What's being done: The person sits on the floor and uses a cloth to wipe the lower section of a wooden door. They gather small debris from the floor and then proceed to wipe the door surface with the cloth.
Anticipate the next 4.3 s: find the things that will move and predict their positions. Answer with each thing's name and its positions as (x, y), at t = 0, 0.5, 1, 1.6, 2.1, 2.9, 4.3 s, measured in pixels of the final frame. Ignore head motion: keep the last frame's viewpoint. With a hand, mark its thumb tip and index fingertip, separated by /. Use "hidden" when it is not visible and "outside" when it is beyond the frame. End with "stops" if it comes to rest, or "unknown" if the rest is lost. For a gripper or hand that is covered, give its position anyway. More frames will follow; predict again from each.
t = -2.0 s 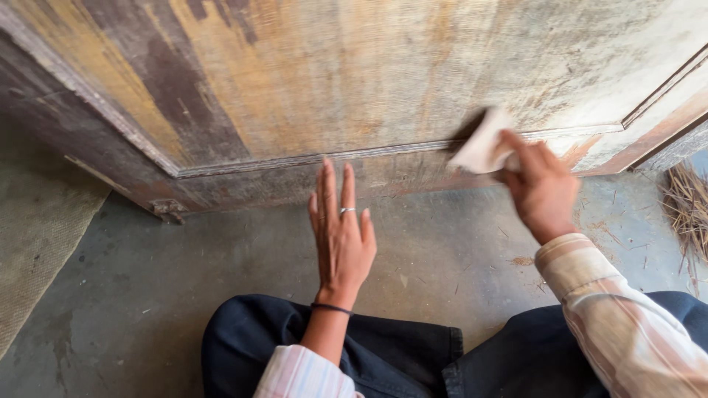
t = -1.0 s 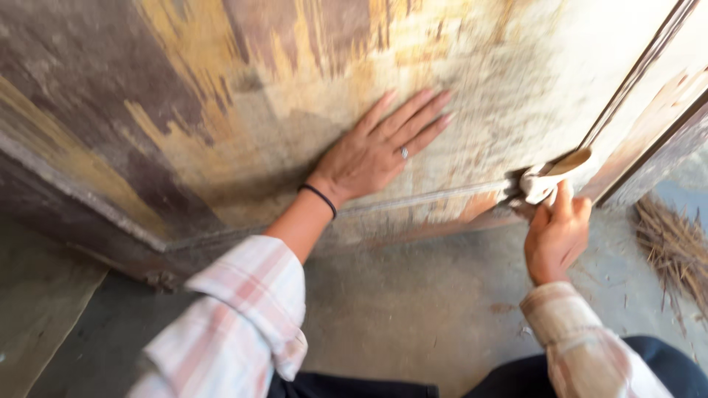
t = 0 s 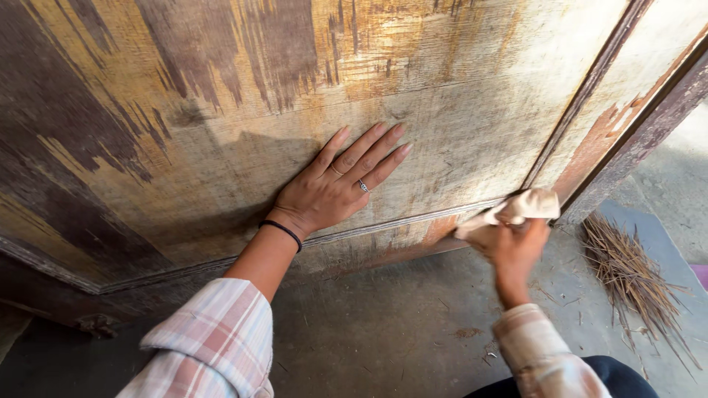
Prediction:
beige cloth: (511, 214) (502, 226) (431, 250) (484, 225) (493, 241) (479, 239) (481, 237)
right hand: (506, 222)/(528, 205) (499, 239)/(513, 225) (447, 254)/(442, 240) (472, 230)/(494, 221) (493, 229)/(519, 229) (483, 224)/(501, 215) (490, 219)/(500, 225)

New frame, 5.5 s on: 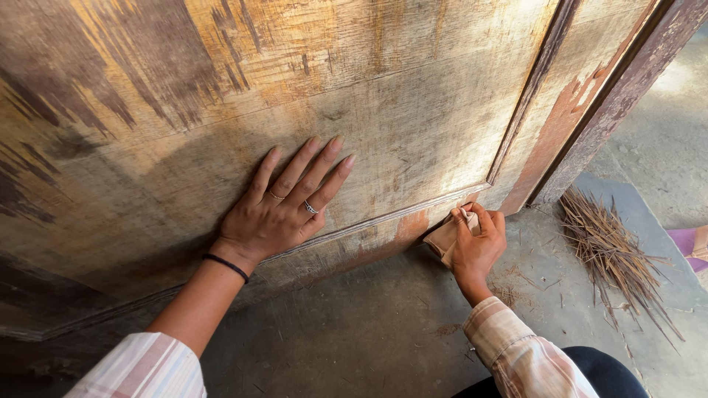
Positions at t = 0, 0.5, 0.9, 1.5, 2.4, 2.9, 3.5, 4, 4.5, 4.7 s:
beige cloth: (449, 235) (459, 227) (361, 267) (382, 254) (434, 227) (400, 229) (430, 209) (409, 222) (269, 259) (192, 284)
left hand: (328, 201)/(352, 163) (325, 206)/(349, 166) (326, 204)/(350, 165) (320, 203)/(346, 165) (322, 204)/(349, 168) (326, 206)/(350, 169) (324, 204)/(348, 166) (136, 332)/(119, 309) (151, 321)/(158, 308) (139, 330)/(144, 314)
right hand: (456, 211)/(467, 205) (480, 206)/(495, 206) (381, 244)/(387, 234) (405, 228)/(413, 220) (453, 215)/(468, 202) (383, 255)/(372, 236) (422, 227)/(425, 211) (405, 239)/(407, 211) (262, 275)/(243, 258) (203, 305)/(161, 292)

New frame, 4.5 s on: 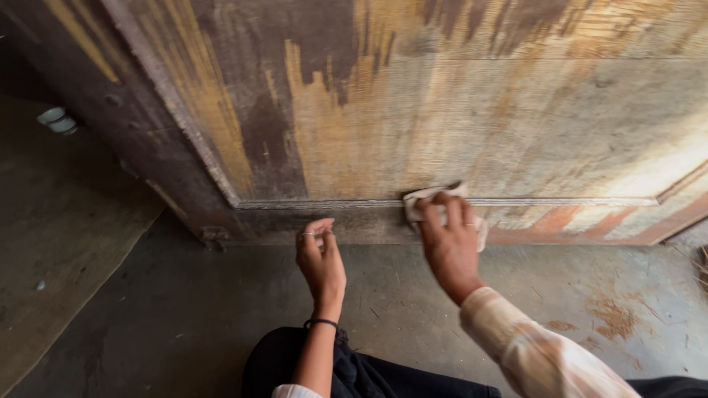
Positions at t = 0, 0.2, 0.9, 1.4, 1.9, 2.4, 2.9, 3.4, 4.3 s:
beige cloth: (440, 208) (375, 207) (257, 207) (381, 226) (488, 221) (316, 250) (226, 238) (311, 229) (346, 211)
left hand: (325, 229)/(329, 221) (309, 234)/(313, 224) (204, 255)/(189, 242) (216, 252)/(207, 239) (325, 248)/(331, 252) (298, 239)/(313, 235) (263, 230)/(218, 246) (329, 242)/(299, 224) (269, 231)/(303, 218)
right hand: (426, 221)/(420, 200) (375, 229)/(351, 205) (262, 231)/(232, 205) (392, 229)/(356, 210) (503, 204)/(511, 188) (343, 260)/(323, 236) (390, 237)/(355, 211) (385, 240)/(362, 221) (358, 237)/(318, 228)

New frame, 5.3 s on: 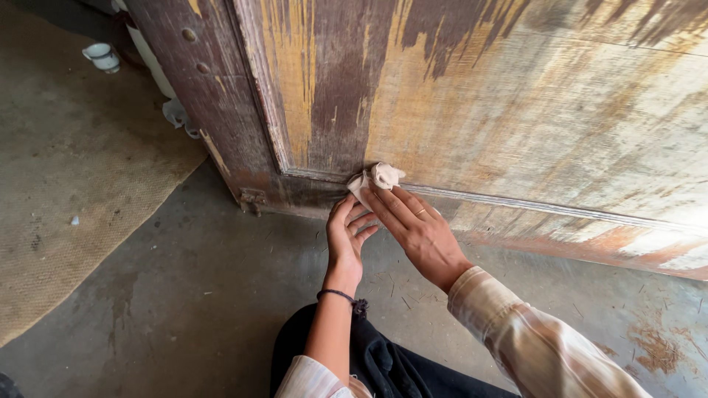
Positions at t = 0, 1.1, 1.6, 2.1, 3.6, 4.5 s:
beige cloth: (376, 181) (398, 187) (545, 215) (399, 186) (534, 209) (417, 196)
left hand: (350, 197)/(361, 195) (356, 203)/(367, 200) (361, 202)/(373, 199) (365, 203)/(377, 199) stops
right hand: (405, 226)/(374, 195) (425, 229)/(397, 198) (557, 249)/(544, 215) (441, 222)/(409, 191) (558, 247)/(534, 209) (429, 225)/(417, 199)

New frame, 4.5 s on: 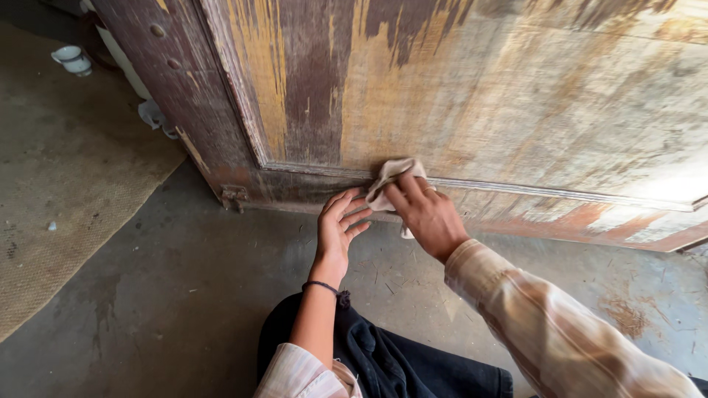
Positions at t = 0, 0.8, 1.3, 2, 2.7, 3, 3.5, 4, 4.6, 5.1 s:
beige cloth: (395, 184) (535, 245) (519, 234) (544, 245) (625, 241) outside (595, 79) outside (507, 76) (518, 70)
left hand: (347, 195)/(358, 189) (413, 221)/(410, 209) (528, 247)/(510, 225) (526, 230)/(535, 239) (571, 208)/(565, 226) (542, 136)/(535, 126) (426, 108)/(431, 100) (319, 157)/(324, 138) (331, 119)/(292, 114) (317, 103)/(299, 109)
right hand: (408, 211)/(395, 186) (557, 248)/(557, 237) (542, 262)/(523, 239) (581, 259)/(561, 227) (620, 248)/(650, 213) outside (567, 135)/(565, 114) outside (503, 137)/(464, 108) (508, 122)/(475, 97)

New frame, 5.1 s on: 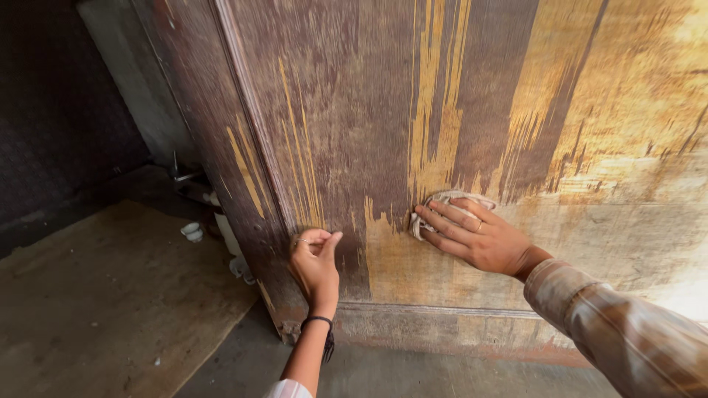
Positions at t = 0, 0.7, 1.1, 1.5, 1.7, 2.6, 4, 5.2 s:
beige cloth: (447, 212) (417, 89) (425, 232) (413, 98) (419, 166) (475, 254) (527, 207) (554, 239)
left hand: (336, 233)/(325, 238) (314, 230)/(304, 214) (318, 228)/(309, 209) (330, 114)/(294, 73) (338, 109)/(296, 68) (337, 113)/(300, 69) (337, 111)/(300, 66) (479, 105)/(479, 42)
right hand: (451, 241)/(423, 229) (416, 132)/(391, 102) (429, 260)/(395, 255) (436, 127)/(380, 106) (438, 196)/(398, 184) (482, 264)/(455, 266) (538, 235)/(507, 205) (571, 244)/(536, 228)

